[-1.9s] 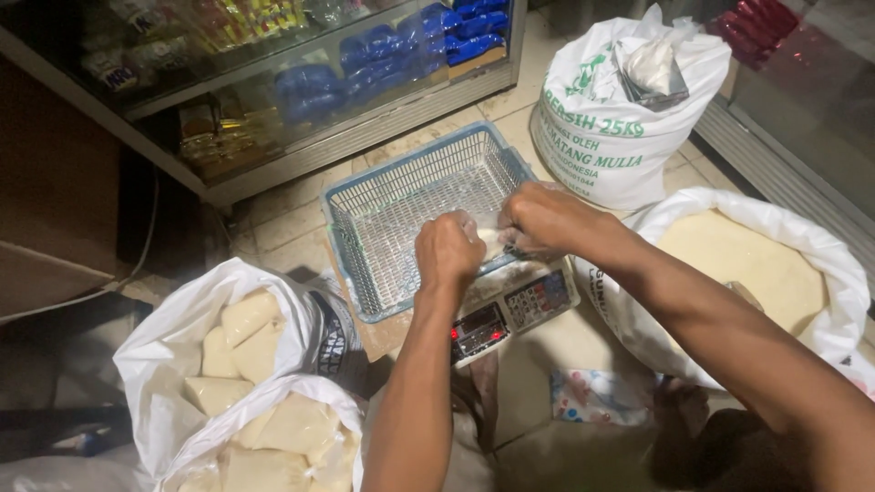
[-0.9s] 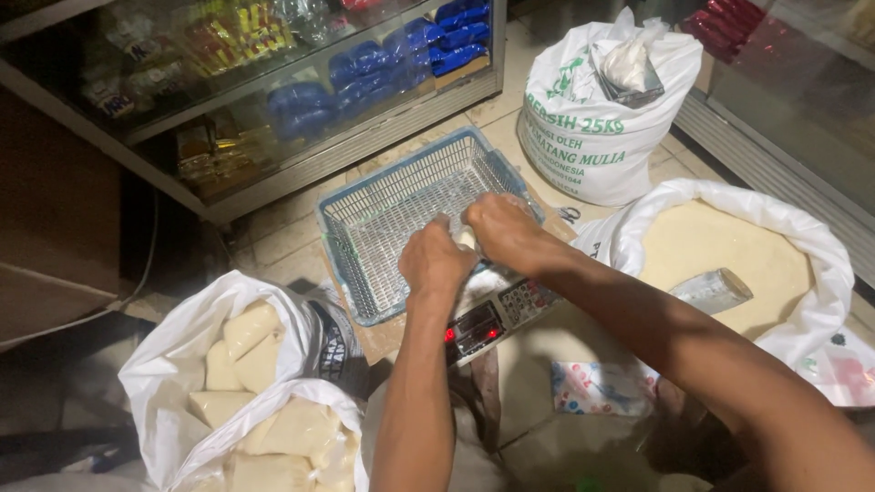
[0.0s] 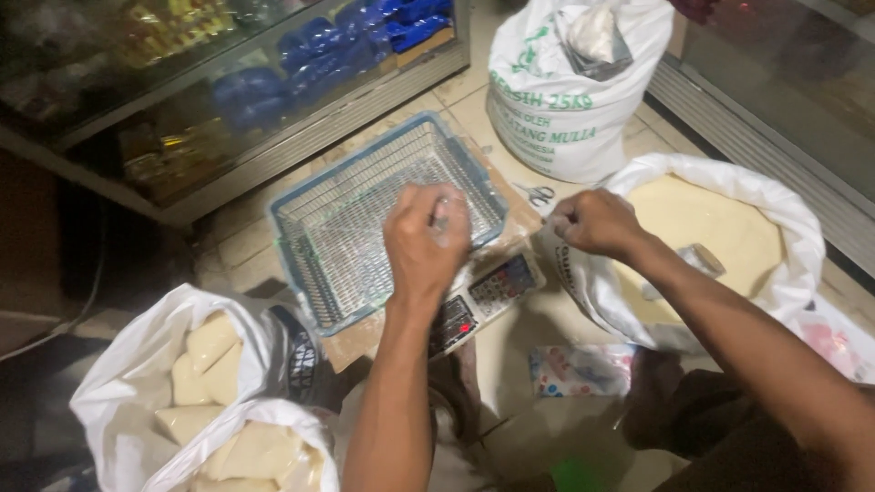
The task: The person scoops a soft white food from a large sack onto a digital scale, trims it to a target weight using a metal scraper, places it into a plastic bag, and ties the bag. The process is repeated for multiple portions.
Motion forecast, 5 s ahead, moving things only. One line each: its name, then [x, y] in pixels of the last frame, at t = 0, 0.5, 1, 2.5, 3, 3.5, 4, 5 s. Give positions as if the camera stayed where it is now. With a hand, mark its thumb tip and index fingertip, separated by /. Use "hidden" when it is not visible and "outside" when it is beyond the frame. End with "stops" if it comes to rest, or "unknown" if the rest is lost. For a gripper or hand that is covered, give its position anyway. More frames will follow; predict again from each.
small clear plastic bag of pale food: [448, 235] [422, 242] [422, 242] [422, 242] [437, 246] [432, 247] stops
metal scoop: [685, 269] [689, 265] [671, 269] [627, 152] [429, 220] [424, 241] [435, 233] [447, 235]
left hand: [455, 204]/[457, 203] [579, 292]/[576, 283] [656, 297]/[657, 288] [472, 248]/[475, 248] [419, 236]/[416, 242] [410, 231]/[415, 235] [412, 253]/[407, 233] [449, 239]/[421, 229]
right hand: [554, 223]/[556, 232] [651, 268]/[648, 264] [683, 270]/[691, 260] [620, 146]/[641, 104] [483, 196]/[463, 152] [467, 221]/[444, 194] [474, 215]/[467, 178] [483, 217]/[490, 185]

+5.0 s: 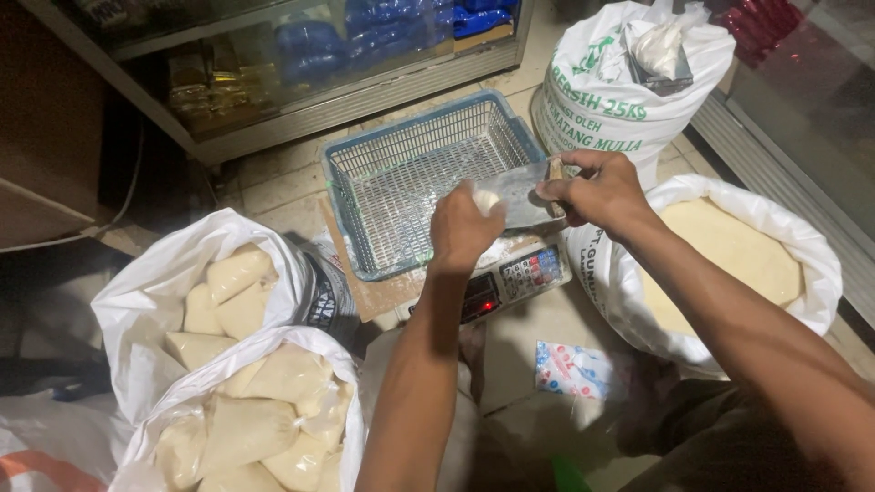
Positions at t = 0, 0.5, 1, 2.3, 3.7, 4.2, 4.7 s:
metal scoop: [520, 195] [539, 195] [545, 202] [605, 198] [666, 199] [531, 196] [507, 195]
left hand: [509, 206]/[475, 196] [480, 193]/[481, 197] [449, 188]/[452, 196] [443, 198]/[446, 198] [447, 207]/[460, 204] [456, 209]/[463, 200] [457, 210]/[455, 194]
right hand: [546, 191]/[554, 163] [570, 188]/[587, 166] [584, 197]/[596, 183] [652, 203]/[654, 191] [708, 206]/[727, 181] [557, 191]/[570, 154] [530, 192]/[529, 162]

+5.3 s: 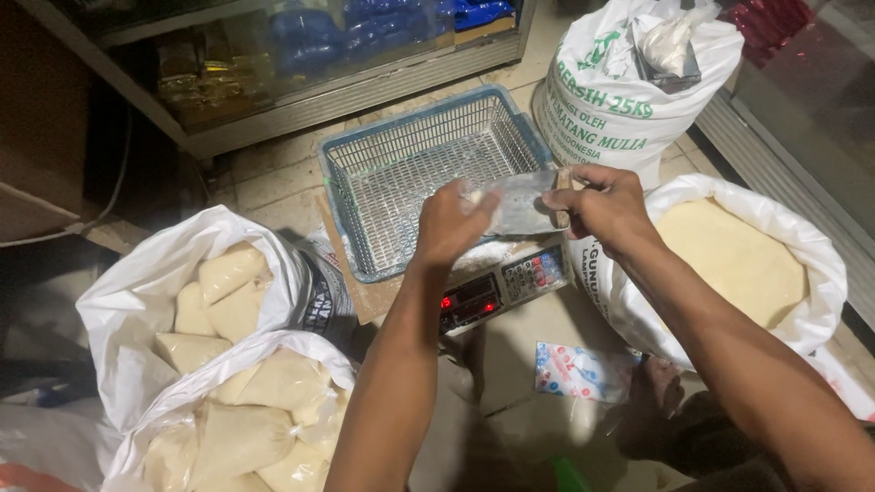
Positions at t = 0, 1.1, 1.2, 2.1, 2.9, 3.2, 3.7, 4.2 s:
metal scoop: [521, 204] [550, 201] [554, 201] [628, 205] [759, 284] [770, 284] [713, 226] [571, 189]
left hand: [494, 198]/[470, 192] [474, 195]/[474, 208] [472, 191]/[474, 203] [457, 200]/[454, 201] [445, 205]/[447, 202] [447, 205]/[449, 206] [446, 202]/[443, 200] [451, 206]/[457, 204]
right hand: [549, 196]/[562, 172] [587, 195]/[601, 184] [595, 195]/[609, 185] [677, 207]/[682, 199] [796, 290]/[812, 272] [802, 287]/[808, 270] [753, 233]/[773, 216] [616, 180]/[634, 150]

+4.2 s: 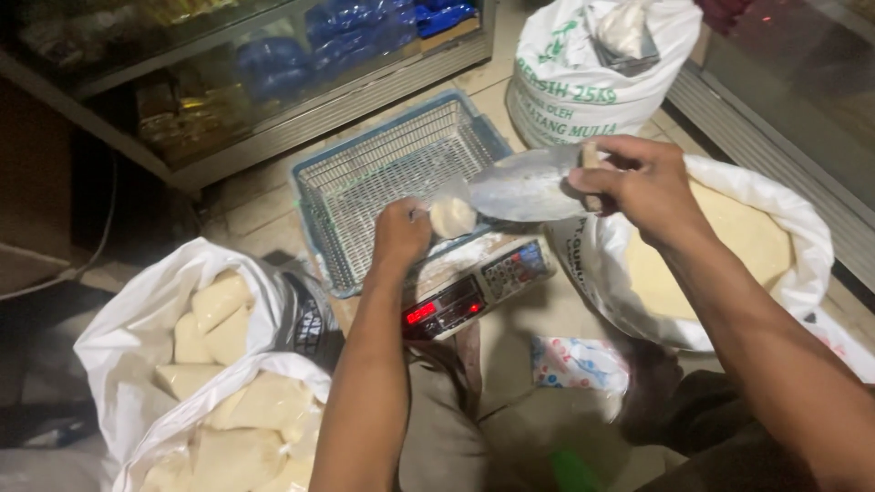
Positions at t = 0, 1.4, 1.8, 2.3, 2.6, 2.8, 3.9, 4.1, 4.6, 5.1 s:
metal scoop: [529, 186] [490, 200] [510, 193] [514, 192] [515, 192] [519, 192] [708, 235] [719, 260] [715, 255] [628, 210]
left hand: [422, 214]/[429, 211] [429, 209]/[414, 186] [406, 203]/[402, 182] [411, 205]/[409, 185] [414, 204]/[411, 184] [412, 201]/[409, 184] [428, 193]/[424, 188] [434, 186]/[433, 189] [451, 195]/[426, 186] [429, 199]/[430, 171]
right hand: [569, 173]/[586, 141] [513, 184]/[529, 158] [542, 180]/[563, 162] [545, 179]/[565, 162] [546, 178]/[565, 163] [556, 179]/[576, 167] [741, 237]/[761, 231] [750, 262]/[764, 245] [743, 255]/[749, 238] [660, 212]/[679, 185]

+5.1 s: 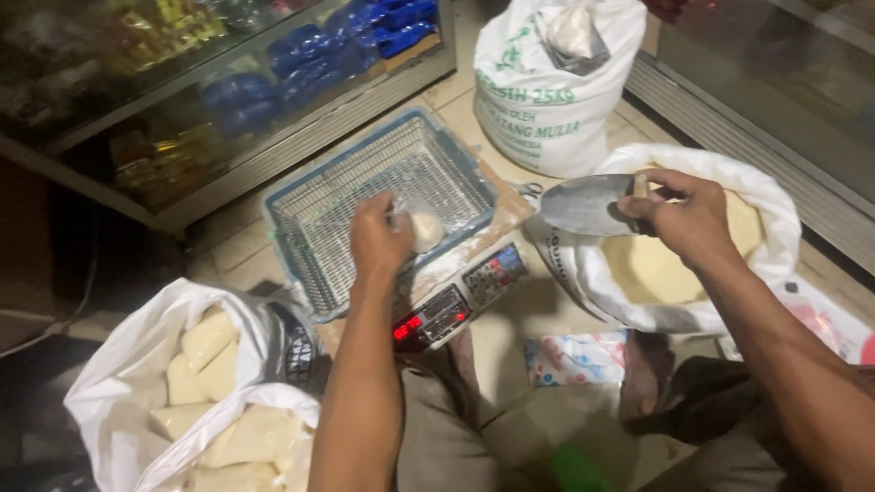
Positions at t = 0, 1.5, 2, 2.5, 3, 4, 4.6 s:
metal scoop: [591, 205] [429, 216] [439, 211] [456, 209] [477, 202] [479, 206] [489, 207]
left hand: [401, 215]/[399, 189] [412, 226]/[405, 208] [409, 237]/[396, 218] [408, 236]/[396, 214] [394, 216]/[385, 195] [385, 213]/[378, 196] [386, 212]/[379, 196]
right hand: [620, 204]/[636, 176] [440, 215]/[424, 196] [455, 205]/[450, 177] [472, 199]/[480, 172] [502, 189]/[523, 174] [507, 192]/[524, 179] [522, 197]/[536, 185]

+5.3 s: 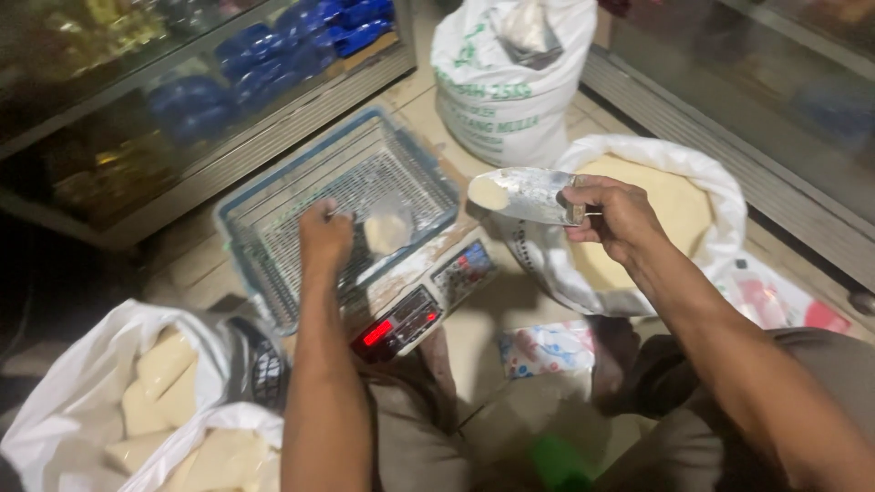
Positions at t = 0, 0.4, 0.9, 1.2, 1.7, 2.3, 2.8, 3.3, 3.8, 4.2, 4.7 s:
metal scoop: [525, 195] [624, 206] [641, 225] [553, 189] [416, 209] [395, 219] [417, 213] [434, 206] stops
left hand: [350, 221]/[337, 206] [352, 221]/[340, 208] [349, 225]/[341, 210] [352, 225]/[344, 211] [345, 248]/[346, 228] [359, 249]/[351, 223] [358, 241]/[345, 205] [344, 237]/[332, 209] stops
right hand: [565, 190]/[571, 184] [653, 204]/[664, 198] [663, 228]/[660, 211] [584, 192]/[600, 164] [443, 199]/[452, 160] [410, 213]/[411, 182] [440, 201]/[459, 177] [460, 193]/[478, 176] stops

